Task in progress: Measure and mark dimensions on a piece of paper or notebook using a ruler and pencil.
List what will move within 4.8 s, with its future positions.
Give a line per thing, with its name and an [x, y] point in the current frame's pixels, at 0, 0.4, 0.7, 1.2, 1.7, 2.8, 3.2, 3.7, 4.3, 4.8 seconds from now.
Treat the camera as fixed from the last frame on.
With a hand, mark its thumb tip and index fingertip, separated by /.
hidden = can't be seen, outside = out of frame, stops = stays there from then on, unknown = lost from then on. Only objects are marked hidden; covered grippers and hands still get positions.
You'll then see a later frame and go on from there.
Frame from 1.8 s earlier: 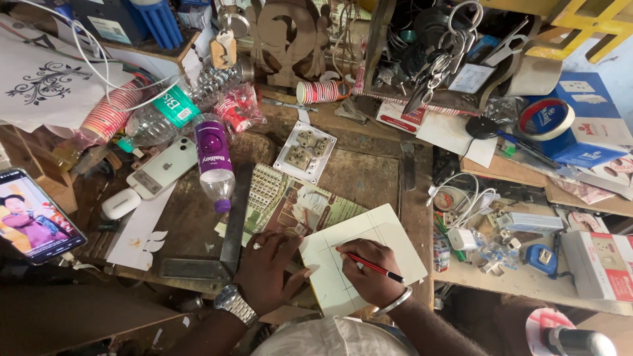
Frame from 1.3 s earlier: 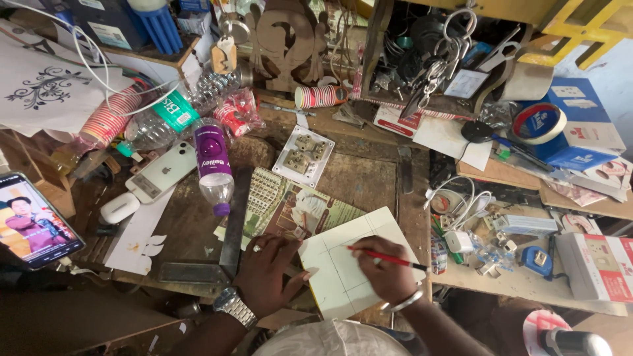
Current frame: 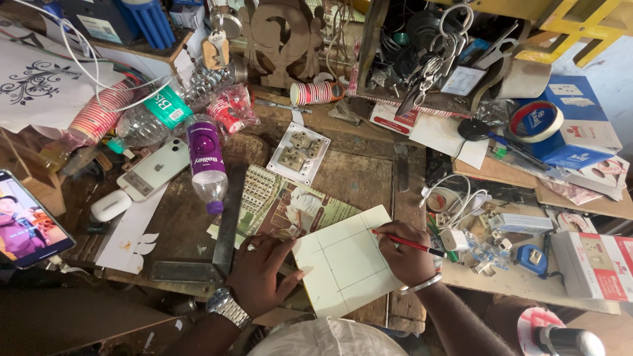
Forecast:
red and black pencil: [409, 243] [411, 244] [411, 245] [408, 244] [426, 255] [418, 255] stops
right hand: [384, 237]/[380, 232] [386, 238]/[381, 233] [387, 238]/[384, 234] [385, 237]/[380, 232] [394, 250]/[391, 245] stops

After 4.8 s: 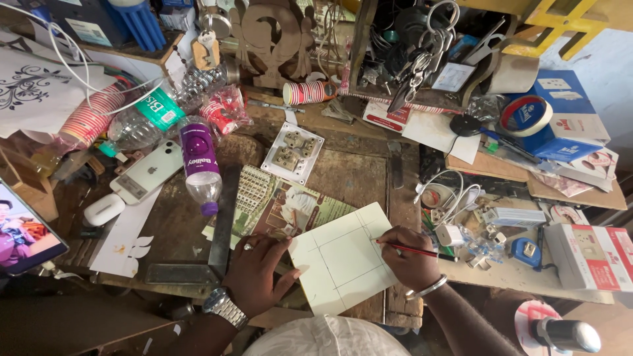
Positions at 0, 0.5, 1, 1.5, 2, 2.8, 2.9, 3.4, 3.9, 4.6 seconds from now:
red and black pencil: [415, 250] [417, 257] [379, 287] [379, 289] [377, 288] [379, 287] [379, 287] [380, 286] [429, 287] [427, 285]
right hand: [388, 245]/[384, 241] [385, 247]/[382, 241] [351, 288]/[347, 285] [350, 288]/[348, 285] [350, 288]/[346, 284] [357, 290]/[351, 285] [355, 290]/[350, 285] [354, 290]/[350, 286] [396, 280]/[392, 276] [395, 276]/[392, 271]

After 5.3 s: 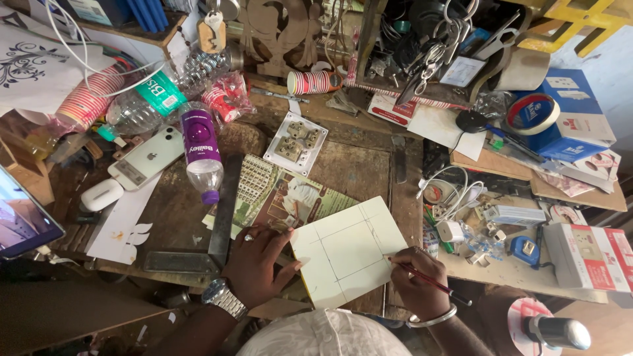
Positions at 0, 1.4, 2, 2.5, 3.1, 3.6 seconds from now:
red and black pencil: [428, 280] [382, 203] stops
cream sheet with pencilled square: [350, 252] [353, 250] [355, 247] [354, 246] [352, 250] [369, 265]
left hand: [298, 263]/[288, 230] [298, 261]/[288, 228] [298, 260]/[288, 226] [296, 260]/[287, 225] [297, 262]/[281, 229] [328, 278]/[305, 229]
right hand: [400, 268]/[396, 263] [489, 199]/[492, 193] [464, 185]/[469, 183] [463, 183]/[467, 185] [447, 224]/[445, 221] [429, 281]/[422, 279]

